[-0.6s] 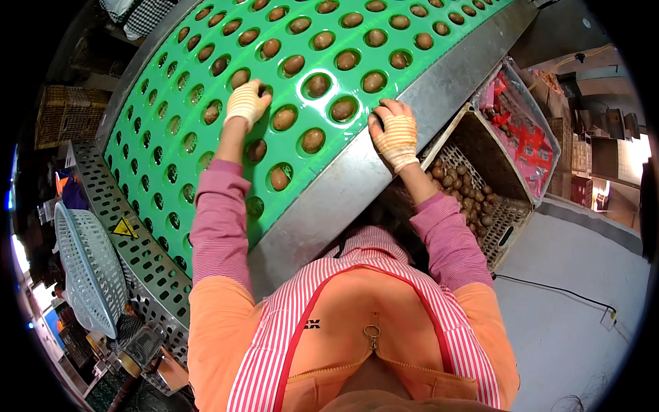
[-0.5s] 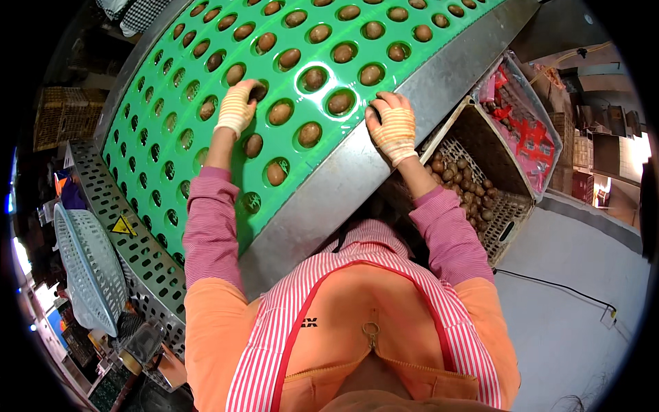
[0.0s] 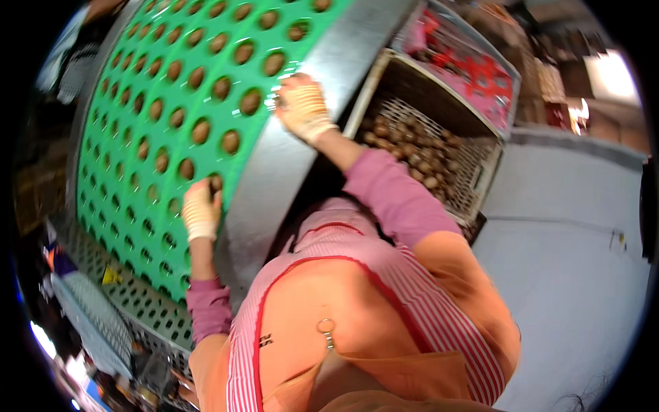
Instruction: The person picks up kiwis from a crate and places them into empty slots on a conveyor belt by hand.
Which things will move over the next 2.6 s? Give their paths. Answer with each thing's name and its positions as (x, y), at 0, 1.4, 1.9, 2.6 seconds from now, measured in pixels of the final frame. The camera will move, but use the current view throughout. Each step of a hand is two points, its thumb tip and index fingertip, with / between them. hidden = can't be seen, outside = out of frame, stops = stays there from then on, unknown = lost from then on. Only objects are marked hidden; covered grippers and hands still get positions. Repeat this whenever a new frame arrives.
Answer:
single brown kiwi: (214, 184) (232, 171) stops
left hand: (216, 192)/(211, 186) (383, 121)/(378, 114) (393, 120)/(385, 116) (411, 137)/(399, 124)
right hand: (278, 105)/(283, 99) (419, 144)/(411, 153) (416, 131)/(403, 140) (416, 127)/(398, 134)

